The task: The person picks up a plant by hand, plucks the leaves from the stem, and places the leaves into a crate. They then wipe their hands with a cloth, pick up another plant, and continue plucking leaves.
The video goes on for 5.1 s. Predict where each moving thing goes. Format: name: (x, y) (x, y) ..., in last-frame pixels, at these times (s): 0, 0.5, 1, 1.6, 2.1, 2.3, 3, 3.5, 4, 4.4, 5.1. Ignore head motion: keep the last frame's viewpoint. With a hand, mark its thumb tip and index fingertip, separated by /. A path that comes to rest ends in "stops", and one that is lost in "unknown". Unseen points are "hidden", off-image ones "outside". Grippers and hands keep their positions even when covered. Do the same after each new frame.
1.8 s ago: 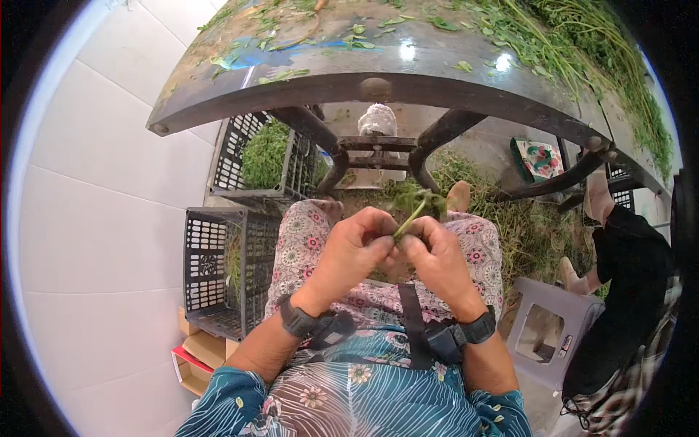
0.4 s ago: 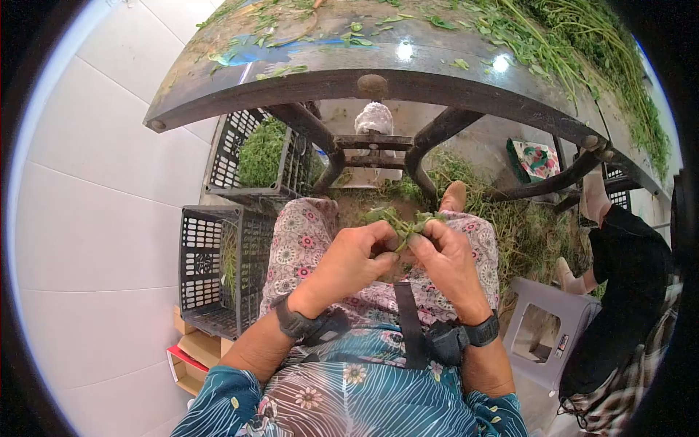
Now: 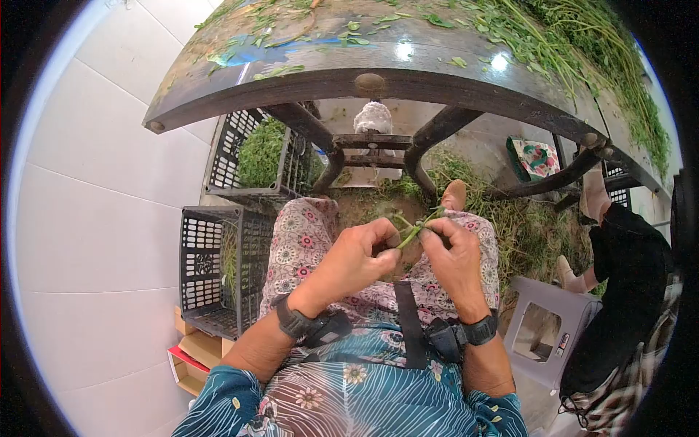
leafy green plant sprig: (408, 235) (396, 219) (405, 238) (402, 237) (406, 235) (395, 233) (398, 241) (400, 244) (376, 246) (362, 235) (363, 230)
handful of green leaves: hidden hidden hidden hidden (428, 247) (463, 227) (432, 246) (452, 232) (468, 221) (442, 234) (435, 226)
left hand: (395, 253)/(392, 246) (385, 231)/(388, 234) (396, 249)/(394, 249) (394, 250)/(391, 250) (398, 246)/(391, 251) (392, 239)/(388, 255) (396, 246)/(389, 262) (400, 251)/(390, 263) (371, 219)/(382, 220) (353, 209)/(365, 209) (353, 206)/(364, 208)
right hand: (430, 232)/(427, 232) (435, 242)/(428, 235) (416, 243)/(416, 232) (424, 246)/(420, 239) (434, 228)/(428, 226) (466, 213)/(459, 208) (412, 248)/(410, 232) (426, 237)/(425, 230) (476, 204)/(468, 194) (441, 210)/(435, 210) (415, 213)/(411, 215)

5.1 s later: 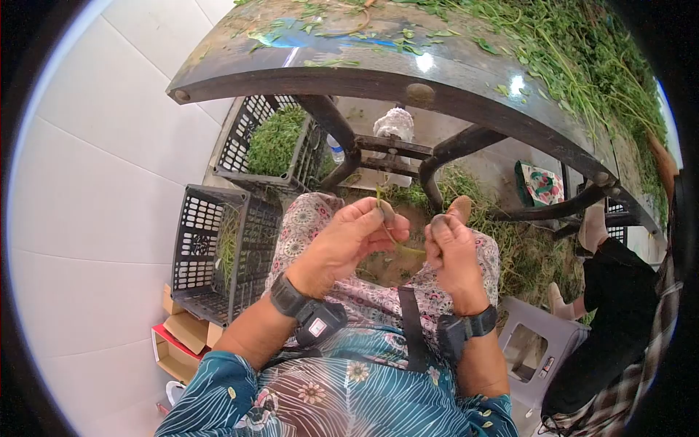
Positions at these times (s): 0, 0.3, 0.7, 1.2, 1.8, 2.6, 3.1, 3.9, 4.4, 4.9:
leafy green plant sprig: (389, 234) (368, 222) (241, 210) (201, 234) hidden hidden hidden hidden hidden hidden
long leafy green plant stalk: hidden hidden hidden hidden hidden hidden hidden hidden (408, 180) (357, 205)
handful of green leaves: (452, 239) (449, 235) (435, 231) (420, 234) (389, 232) hidden hidden hidden hidden hidden
left hand: (382, 209)/(391, 212) (350, 191)/(361, 195) (225, 194)/(234, 193) (201, 233)/(204, 226) (263, 236)/(274, 231) (310, 222)/(322, 215) (327, 231)/(337, 223) (349, 235)/(362, 222) (358, 222)/(385, 201) (325, 240)/(342, 223)
right hand: (437, 224)/(431, 225) (465, 210)/(454, 213) (439, 210)/(432, 207) (423, 216)/(417, 214) (386, 215)/(382, 215) (562, 83)/(552, 69) (594, 105)/(597, 101) (637, 71)/(630, 64) (458, 198)/(450, 179) (362, 247)/(357, 227)

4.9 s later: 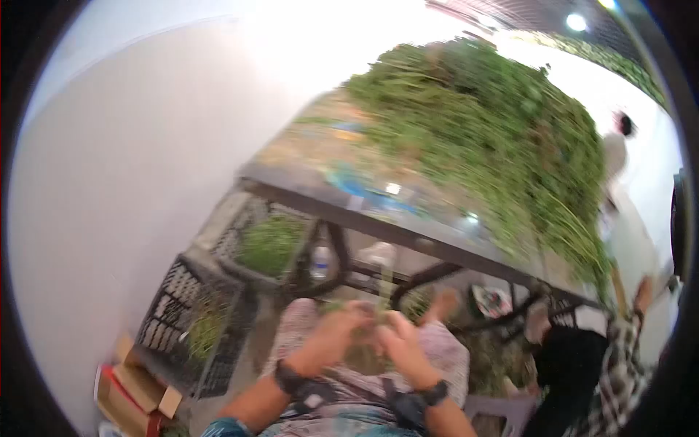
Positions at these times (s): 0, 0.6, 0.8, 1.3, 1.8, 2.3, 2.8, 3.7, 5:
long leafy green plant stalk: (381, 306) (380, 309) (375, 308) (366, 323) (369, 324) (363, 321) (369, 316) (275, 318) (383, 334)
left hand: (362, 324)/(370, 316) (386, 320)/(391, 323) (378, 309)/(382, 314) (365, 314)/(370, 316) (367, 316)/(371, 319) (363, 311)/(366, 313) (375, 326)/(378, 328) (265, 291)/(279, 289) (377, 314)/(381, 316)
right hand: (380, 332)/(375, 320) (388, 338)/(383, 332) (392, 343)/(387, 341) (384, 350)/(379, 348) (384, 342)/(377, 343) (390, 342)/(385, 342) (398, 335)/(394, 334) (390, 335)/(384, 335) (388, 334)/(383, 335)

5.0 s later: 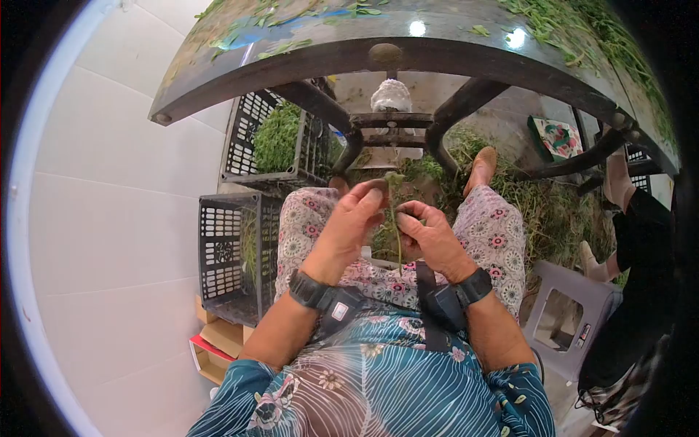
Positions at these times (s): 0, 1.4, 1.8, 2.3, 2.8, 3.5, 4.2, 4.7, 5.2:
left hand: (372, 189)/(386, 188) (391, 237)/(387, 237) (388, 231)/(387, 232) (393, 233)/(395, 220) (395, 231)/(394, 237) (387, 227)/(385, 236) (389, 227)/(385, 236) (386, 226)/(384, 236) (387, 233)/(383, 242)
right hand: (399, 216)/(395, 217) (405, 217)/(404, 198) (436, 194)/(429, 194) (413, 213)/(407, 214) (410, 212)/(406, 208) (426, 204)/(420, 205) (416, 211)/(411, 205) (415, 221)/(410, 211) (416, 227)/(411, 221)

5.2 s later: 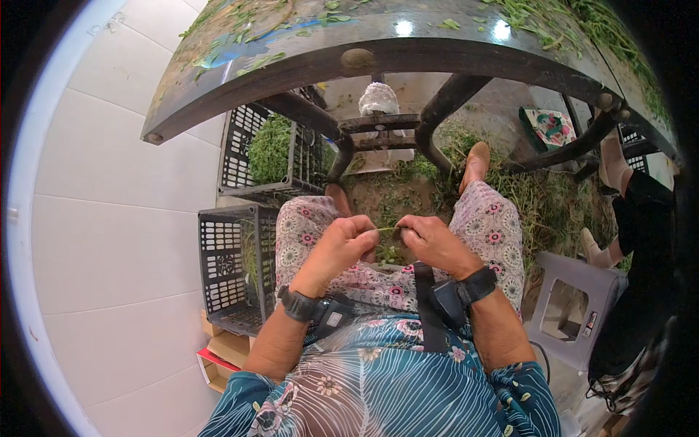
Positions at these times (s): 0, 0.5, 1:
left hand: (379, 237)/(376, 246) (386, 235)/(382, 245) (389, 234)/(393, 239)
right hand: (408, 229)/(403, 223) (429, 207)/(423, 207) (405, 217)/(396, 217)

